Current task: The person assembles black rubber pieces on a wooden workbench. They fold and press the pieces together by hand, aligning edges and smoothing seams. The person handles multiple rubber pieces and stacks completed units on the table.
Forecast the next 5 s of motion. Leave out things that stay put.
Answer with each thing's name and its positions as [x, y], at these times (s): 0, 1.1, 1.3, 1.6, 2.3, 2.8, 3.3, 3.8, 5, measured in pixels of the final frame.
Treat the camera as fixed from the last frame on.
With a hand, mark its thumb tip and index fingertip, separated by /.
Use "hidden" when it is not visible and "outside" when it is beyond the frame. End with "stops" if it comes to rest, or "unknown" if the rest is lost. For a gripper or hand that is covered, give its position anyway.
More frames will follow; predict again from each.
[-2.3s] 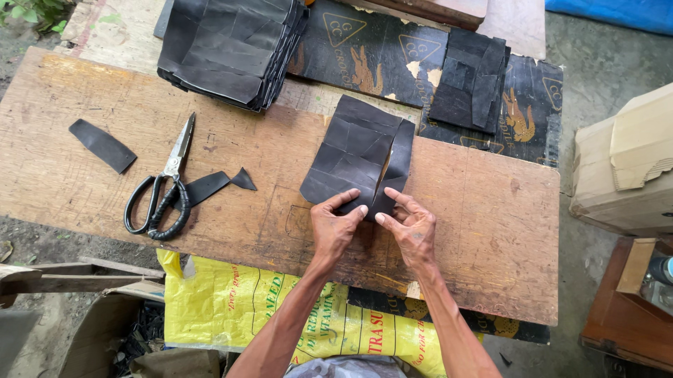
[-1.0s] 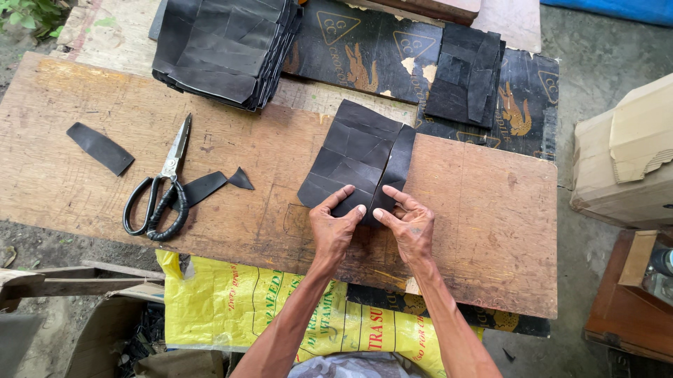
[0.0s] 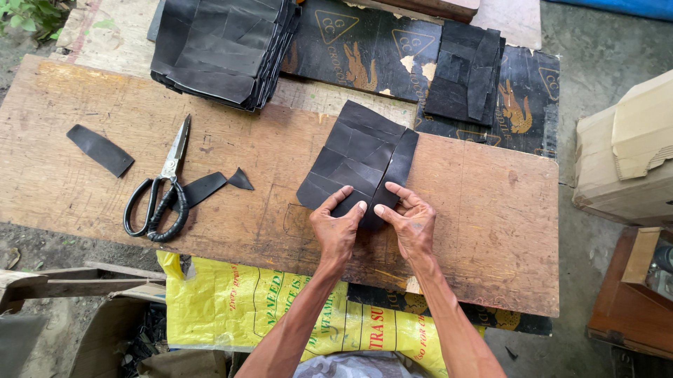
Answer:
black patchwork rubber sheet: [359, 164] [359, 165] [359, 167] [356, 166] [349, 195] [343, 194] [351, 188] stops
left hand: [364, 203]/[352, 187] [361, 203]/[352, 192] [362, 204]/[351, 193] [360, 205]/[350, 196] [355, 186]/[356, 155] [362, 185]/[359, 153] [367, 201]/[367, 173] [367, 204]/[368, 173] [367, 213]/[368, 179]
right hand: [377, 209]/[387, 185] [374, 206]/[384, 185] [374, 206]/[386, 185] [368, 205]/[380, 185] [385, 150]/[386, 135] [406, 168]/[418, 158] [385, 179]/[399, 165] [390, 200]/[390, 192] [386, 212]/[387, 188]

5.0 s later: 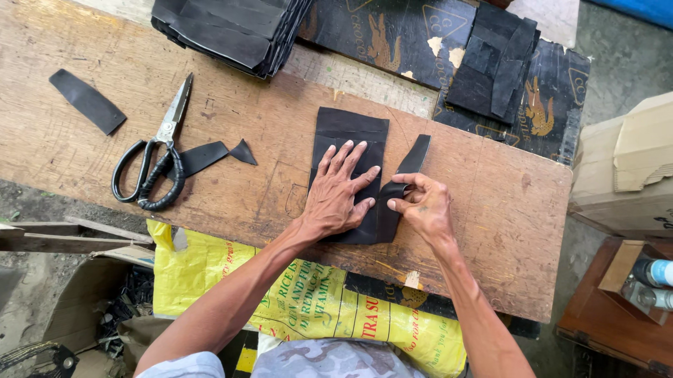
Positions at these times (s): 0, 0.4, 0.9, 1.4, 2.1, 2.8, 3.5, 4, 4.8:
left hand: [372, 203]/[377, 168] [371, 201]/[378, 169] [372, 197]/[377, 174] [372, 195]/[378, 173] [370, 191]/[372, 165] stops
right hand: [391, 203]/[395, 179] [390, 204]/[394, 180] [390, 195]/[396, 175] [388, 197]/[395, 176] [388, 194]/[393, 172] [388, 191]/[393, 169] [390, 186]/[396, 164] [389, 184]/[396, 164] [389, 191]/[416, 152]

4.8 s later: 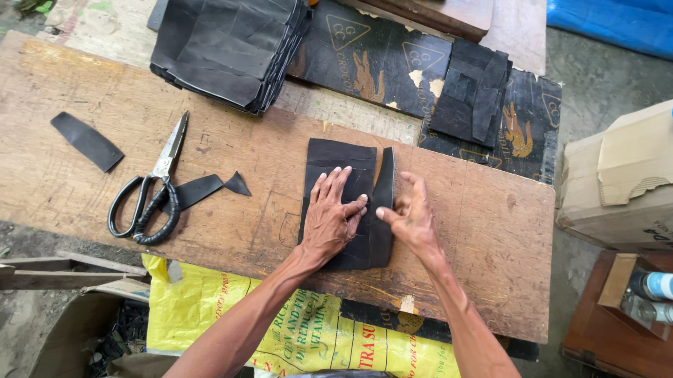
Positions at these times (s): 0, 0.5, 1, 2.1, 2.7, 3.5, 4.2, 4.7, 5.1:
black patchwork rubber sheet: [347, 205] [351, 205] [349, 209] [347, 217] [347, 217] [349, 221] [351, 226] stops
left hand: [362, 211]/[365, 199] [363, 174]/[376, 118] [360, 186]/[368, 165] [361, 193]/[370, 180] [362, 191]/[366, 179] [363, 193]/[370, 181] [362, 203]/[371, 187] stops
right hand: [380, 212]/[404, 174] [384, 200]/[394, 172] [383, 202]/[393, 178] [378, 204]/[388, 180] [379, 202]/[388, 179] [378, 209]/[391, 179] [381, 209]/[387, 186] stops

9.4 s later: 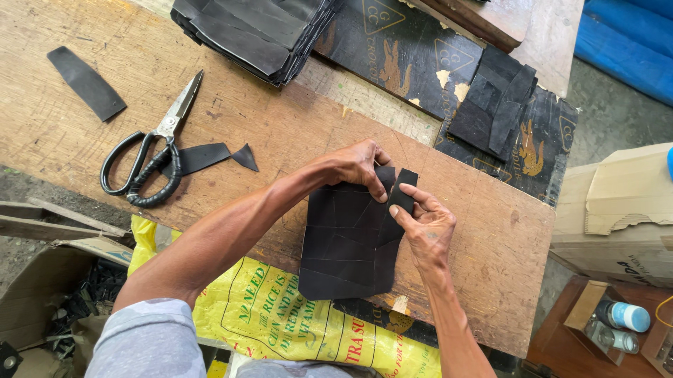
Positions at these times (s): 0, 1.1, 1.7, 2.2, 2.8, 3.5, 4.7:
left hand: [379, 202]/[390, 187] [375, 199]/[385, 184] [374, 199]/[388, 181] [376, 197]/[388, 179] [383, 197]/[390, 180] [375, 192]/[390, 174] [381, 189]/[392, 173]
right hand: [392, 208]/[401, 186] [388, 205]/[399, 183] [393, 200]/[401, 178] [392, 199]/[401, 179] stops

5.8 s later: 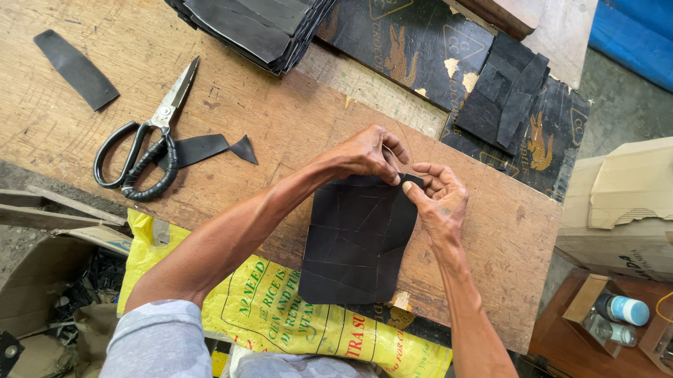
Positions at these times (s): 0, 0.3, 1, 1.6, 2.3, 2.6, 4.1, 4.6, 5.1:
black patchwork rubber sheet: [355, 238] [358, 237] [356, 238] [357, 239] [359, 236] [361, 232] [381, 225] [376, 211] [366, 185]
left hand: [393, 181]/[403, 162] [394, 174]/[404, 157] [395, 177]/[401, 160] [392, 180]/[397, 160] [390, 179]/[393, 160] [391, 178]/[394, 157] [360, 229]/[362, 201] [358, 220]/[362, 194] [349, 193]/[351, 170]
right hand: [406, 185]/[417, 166] [411, 179]/[420, 161] [406, 179]/[418, 155] [409, 177]/[424, 153] [402, 179]/[403, 186] [396, 191]/[395, 192] [437, 217]/[418, 213] [413, 205]/[407, 213] [399, 210]/[394, 211]

